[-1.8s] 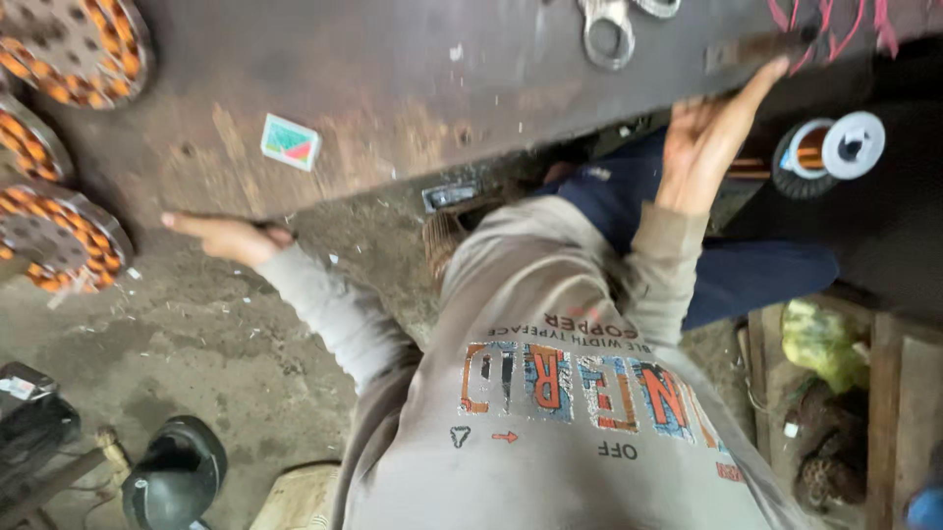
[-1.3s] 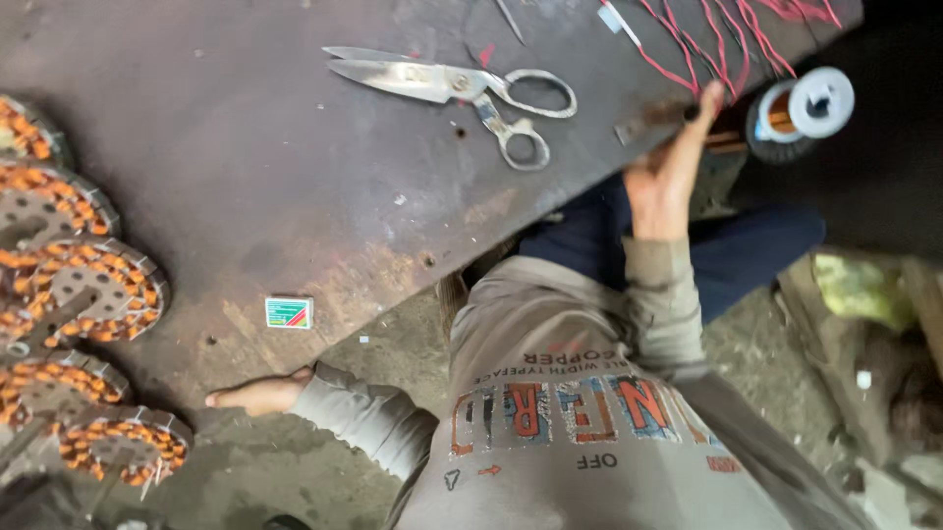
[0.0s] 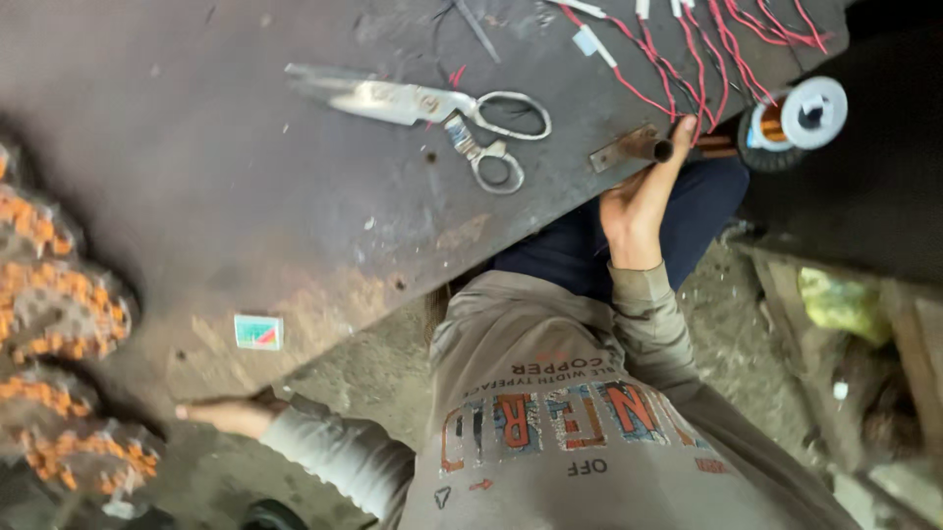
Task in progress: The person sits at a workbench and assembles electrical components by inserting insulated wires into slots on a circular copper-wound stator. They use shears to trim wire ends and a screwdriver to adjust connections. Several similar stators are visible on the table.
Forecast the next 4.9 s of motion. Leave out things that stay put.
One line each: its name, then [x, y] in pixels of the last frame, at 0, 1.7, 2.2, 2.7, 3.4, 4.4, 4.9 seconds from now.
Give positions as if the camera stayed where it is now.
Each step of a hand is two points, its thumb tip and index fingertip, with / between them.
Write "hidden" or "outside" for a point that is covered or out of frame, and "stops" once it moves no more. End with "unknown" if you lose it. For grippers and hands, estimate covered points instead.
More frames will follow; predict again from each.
copper-wound stator with shaft: [91, 458] hidden [98, 497] [263, 292] [292, 268] [380, 245] [380, 245]
right hand: [698, 125]/[660, 109] [592, 186]/[582, 205] [603, 181]/[591, 197] [621, 184]/[606, 198] [389, 269]/[382, 236] unknown

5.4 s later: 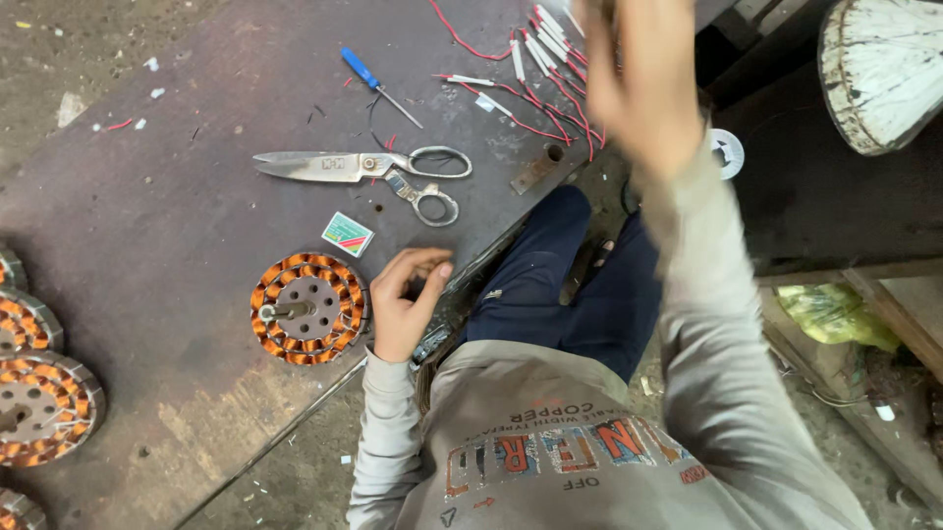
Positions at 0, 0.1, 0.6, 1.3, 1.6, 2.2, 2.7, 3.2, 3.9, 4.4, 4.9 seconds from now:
red wire with white sleeve: hidden [538, 137] [498, 278] [516, 282] [530, 280] [547, 326] [546, 298] [550, 347] [547, 302] [527, 327] [422, 199]
left hand: [449, 265]/[444, 248] [443, 263]/[428, 233] [484, 269]/[488, 254] [514, 271]/[516, 253] [513, 277]/[514, 265] [519, 321]/[524, 310] [516, 295]/[519, 285] [516, 313]/[520, 310] [513, 278]/[514, 272] [489, 287]/[485, 280] [400, 186]/[402, 178]
right hand: [594, 71]/[593, 57] [574, 152]/[574, 144] [511, 277]/[514, 264] [523, 276]/[511, 267] [525, 288]/[522, 272] [534, 312]/[528, 327] [529, 304]/[535, 292] [531, 312]/[533, 341] [527, 291]/[531, 287] [509, 296]/[503, 303] [422, 187]/[425, 189]

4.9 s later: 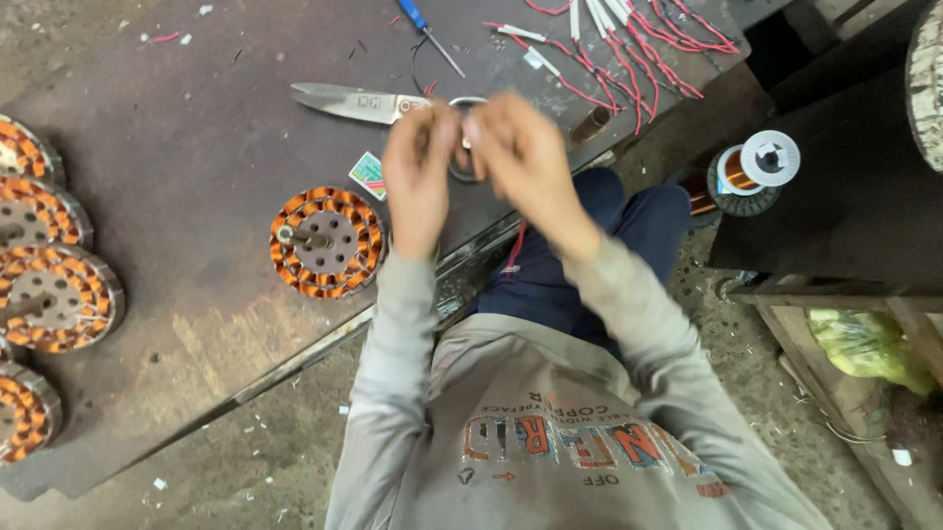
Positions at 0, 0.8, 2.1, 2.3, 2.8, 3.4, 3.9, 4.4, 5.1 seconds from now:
red wire with white sleeve: [471, 144] [480, 91] [493, 85] [498, 87] [497, 88] [558, 150] [449, 351] [478, 335] [547, 282]
black wire with white sleeve: hidden hidden [468, 56] [466, 55] [468, 57] [455, 48] stops
left hand: [450, 127]/[453, 119] [438, 33]/[440, 33] [438, 33]/[447, 26] [435, 31]/[439, 21] [433, 32]/[433, 23] [424, 29]/[425, 22] [435, 31]/[411, 8] [424, 28]/[403, 8] [518, 253]/[524, 240]
right hand: [474, 129]/[476, 134] [452, 21]/[457, 28] [483, 6]/[479, 13] [484, 5]/[481, 13] [488, 2]/[488, 6] outside [541, 496]/[539, 469] [572, 473]/[563, 451] [550, 248]/[532, 254]

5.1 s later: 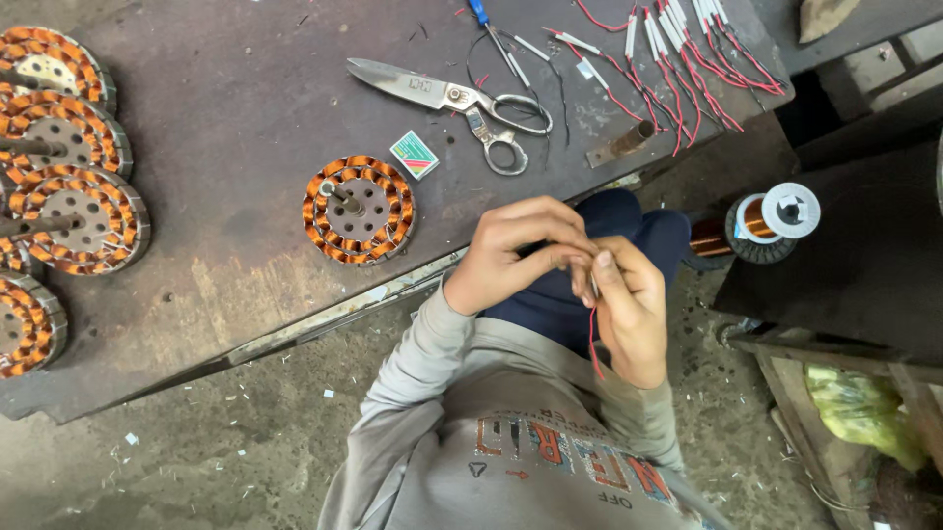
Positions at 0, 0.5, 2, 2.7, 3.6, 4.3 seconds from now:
red wire with white sleeve: [595, 289] [598, 292] [565, 257] [542, 243] [471, 253] [412, 280]
left hand: [576, 253]/[585, 241] [579, 279]/[578, 264] [560, 249]/[544, 244] [533, 240]/[520, 241] [449, 276]/[445, 257] [398, 278]/[397, 283]
right hand: [601, 257]/[580, 261] [601, 271]/[586, 285] [568, 257]/[557, 258] [534, 248]/[537, 243] [486, 238]/[481, 238] [414, 277]/[415, 271]

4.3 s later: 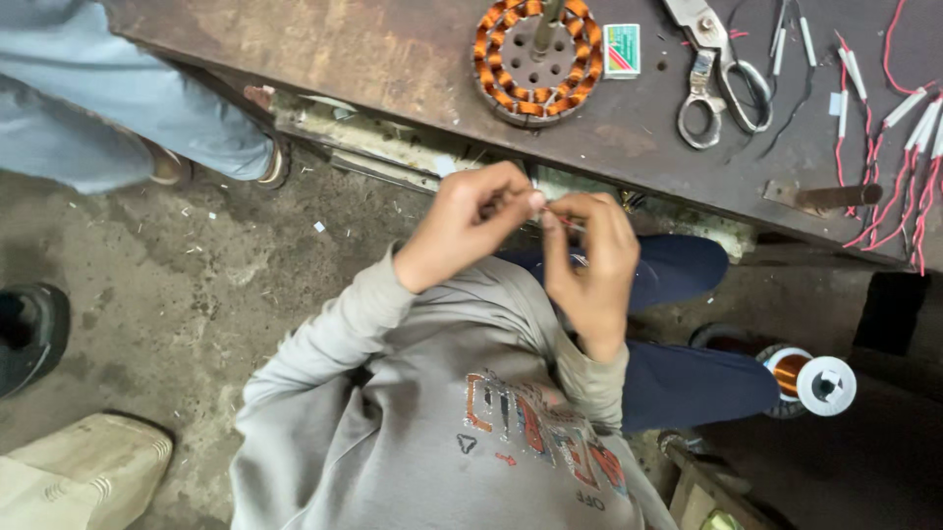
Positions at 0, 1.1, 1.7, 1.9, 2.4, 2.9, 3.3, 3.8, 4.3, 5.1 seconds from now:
copper-wound stator with shaft: [536, 56] [536, 56] [541, 91] [533, 95] [539, 104] [539, 104] [539, 104] [533, 110] [543, 119] [555, 127]
red wire with white sleeve: [548, 213] [527, 212] [577, 167] [571, 188] [542, 195] [496, 156] [490, 158] [486, 155] [484, 161] [626, 199]
left hand: [538, 202]/[529, 204] [478, 188]/[476, 177] [539, 150]/[540, 122] [526, 148]/[525, 129] [484, 164]/[483, 150] [479, 173]/[479, 157] [480, 179]/[477, 159] [478, 169]/[467, 160] [481, 176]/[468, 168] [472, 161]/[476, 153]
right hand: [551, 213]/[561, 209] [505, 186]/[513, 180] [578, 163]/[586, 158] [560, 172]/[566, 167] [523, 172]/[530, 165] [508, 161]/[509, 156] [502, 162]/[502, 155] [494, 166]/[474, 141] [495, 166]/[487, 151] [510, 169]/[501, 156]

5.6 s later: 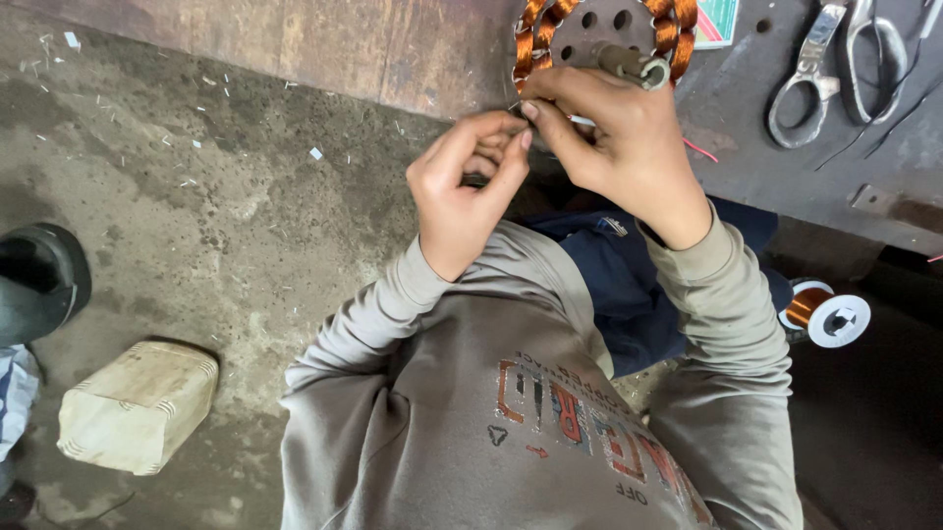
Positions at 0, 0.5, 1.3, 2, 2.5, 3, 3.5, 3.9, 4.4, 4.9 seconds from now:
red wire with white sleeve: [698, 150] [702, 155] [701, 155] [708, 159] [710, 159] [715, 160] stops
left hand: [524, 140]/[516, 119] [500, 93]/[497, 74] [508, 112]/[502, 96] [522, 110]/[513, 94] [534, 153]/[526, 138] [525, 135]/[517, 122] [515, 121]/[510, 108] [525, 130]/[518, 118] [527, 138]/[522, 127] [526, 147]/[510, 113]
right hand: [540, 108]/[536, 92] [540, 119]/[534, 98] [537, 125]/[531, 102] [542, 124]/[538, 101] [543, 126]/[541, 104] [546, 126]/[543, 107] stops

